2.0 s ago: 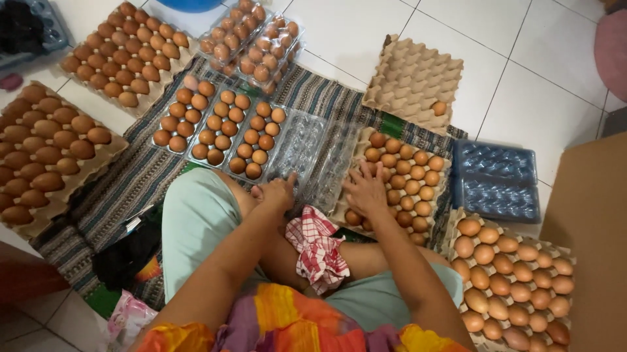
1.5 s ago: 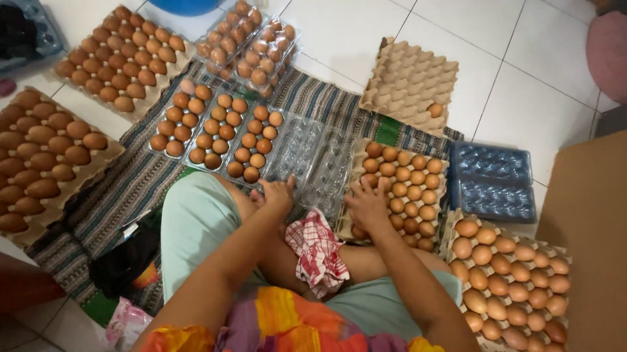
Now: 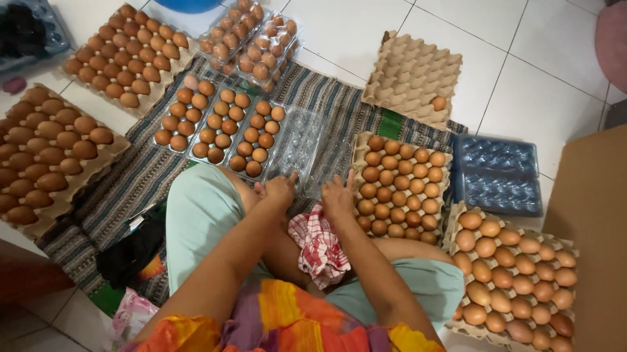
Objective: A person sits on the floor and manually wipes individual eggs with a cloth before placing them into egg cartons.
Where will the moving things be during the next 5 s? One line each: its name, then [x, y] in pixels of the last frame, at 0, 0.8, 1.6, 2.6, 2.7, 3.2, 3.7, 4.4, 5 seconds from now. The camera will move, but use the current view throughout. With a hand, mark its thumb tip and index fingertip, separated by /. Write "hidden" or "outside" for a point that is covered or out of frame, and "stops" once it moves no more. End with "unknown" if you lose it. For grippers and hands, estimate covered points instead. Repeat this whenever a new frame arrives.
red and white checked cloth: [319, 245] [319, 245] [319, 245] [319, 245] [319, 245] [319, 245] [313, 243] [330, 269] [347, 267]
brown egg: [363, 223] [363, 223] [363, 223] [363, 223] [363, 223] [363, 223] [363, 223] [364, 221] [321, 198]
left hand: [289, 184]/[295, 172] [290, 181]/[292, 182] [292, 181]/[288, 183] [292, 180]/[292, 176] [292, 182]/[292, 177] [291, 188]/[292, 178] [300, 186]/[309, 170] [367, 225]/[374, 221] [320, 198]/[319, 189]
right hand: [318, 194]/[322, 185] [308, 182]/[310, 184] [299, 166]/[301, 173] [332, 158]/[338, 139] [336, 157]/[342, 140] [341, 160]/[339, 152] [300, 281]/[308, 252] [338, 303]/[345, 290] [393, 256]/[381, 257]

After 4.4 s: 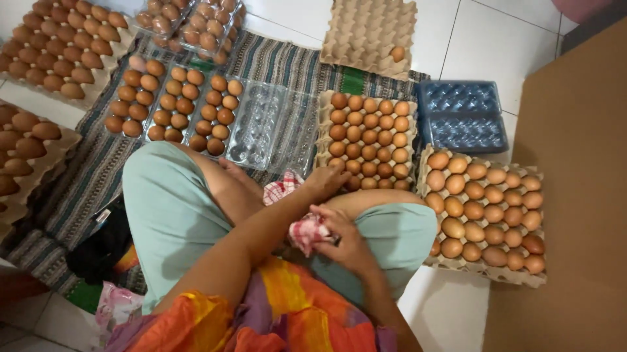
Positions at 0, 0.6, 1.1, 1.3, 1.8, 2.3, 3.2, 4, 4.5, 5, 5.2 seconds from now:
red and white checked cloth: [302, 217] [324, 214] [308, 205] [303, 207] [300, 206] [297, 212] [290, 218] [298, 211] [300, 212] [299, 212] [290, 215]
brown egg: [338, 178] [286, 155] [280, 181] [282, 180] [284, 180] [283, 180] [274, 186] [286, 182] [287, 184] [286, 185] [276, 185]
left hand: [341, 181]/[348, 176] [284, 154]/[283, 147] [272, 172]/[280, 167] [275, 172]/[283, 163] [277, 172]/[284, 168] [279, 171]/[285, 167] [282, 174]/[288, 167] [281, 177]/[287, 170] stops
right hand: [311, 245]/[317, 233] [360, 193]/[350, 197] [304, 174]/[303, 165] [290, 171]/[289, 168] [284, 168]/[290, 154] [286, 168]/[286, 165] [268, 187]/[268, 182] [288, 168]/[290, 166] [289, 167]/[289, 165] [290, 167]/[290, 165] [273, 183]/[275, 181]

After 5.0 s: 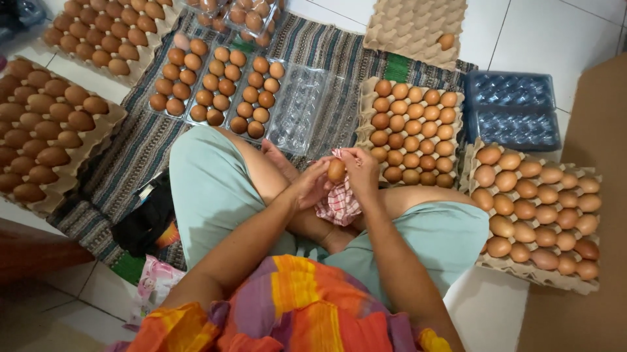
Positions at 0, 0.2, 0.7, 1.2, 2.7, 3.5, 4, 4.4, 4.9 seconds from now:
red and white checked cloth: [339, 199] [330, 202] [332, 202] [335, 199] [339, 199] [328, 205] [327, 206] [336, 201] [337, 201]
right hand: [342, 152]/[342, 150] [325, 167]/[327, 166] [331, 160]/[333, 162] [337, 154]/[338, 153] [342, 152]/[342, 153] [322, 168]/[322, 165] [318, 171]/[318, 169] [338, 154]/[338, 153] [339, 152]/[339, 152]

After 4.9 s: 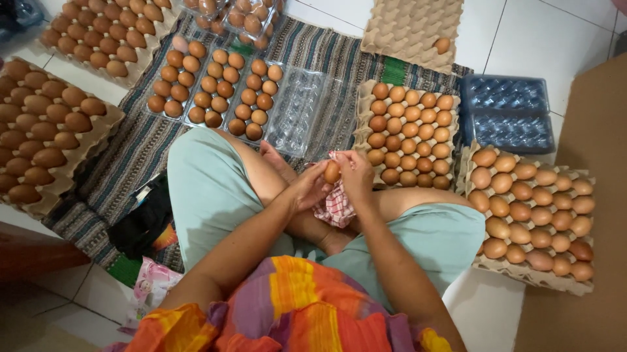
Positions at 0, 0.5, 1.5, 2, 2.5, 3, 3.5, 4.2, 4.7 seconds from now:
right hand: [337, 154]/[338, 154] [334, 155]/[335, 155] [338, 155]/[339, 157] [336, 156]/[337, 159] [334, 162]/[334, 161] [325, 165]/[327, 166] [323, 170]/[325, 169] [335, 158]/[336, 158] [333, 162]/[334, 162]

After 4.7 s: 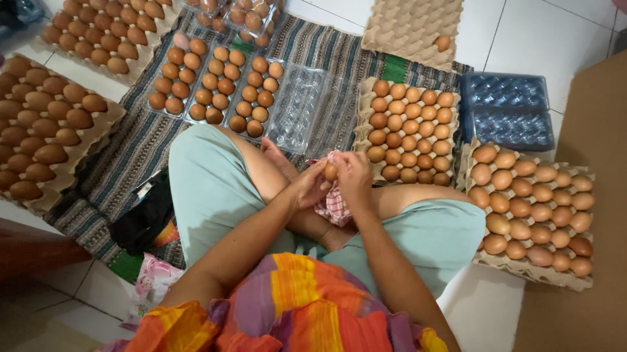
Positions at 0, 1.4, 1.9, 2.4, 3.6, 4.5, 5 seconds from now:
left hand: [329, 161]/[335, 156] [329, 161]/[335, 160] [328, 163]/[334, 161] [338, 165]/[339, 158] [341, 175]/[339, 157] [330, 161]/[337, 151] [333, 161]/[340, 152]
right hand: [334, 158]/[335, 158] [321, 167]/[322, 167] [320, 167]/[321, 167] [346, 160]/[345, 157] [334, 166]/[337, 165] [346, 151]/[348, 154] [344, 153]/[345, 158]

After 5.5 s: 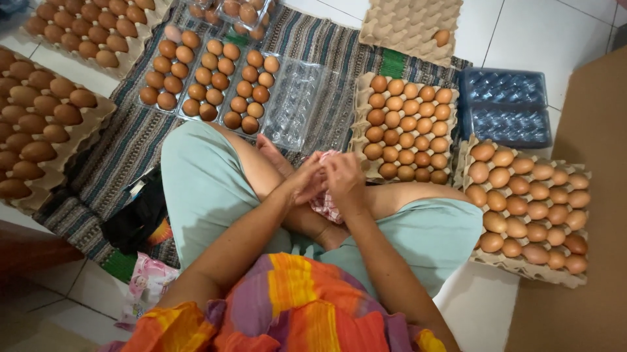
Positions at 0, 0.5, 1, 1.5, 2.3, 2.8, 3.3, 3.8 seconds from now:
right hand: [326, 162]/[330, 163] [333, 157]/[335, 161] [326, 159]/[330, 161] [330, 156]/[333, 161] [328, 158]/[332, 162] [322, 162]/[324, 164] [314, 166]/[318, 169] [317, 164]/[321, 167]

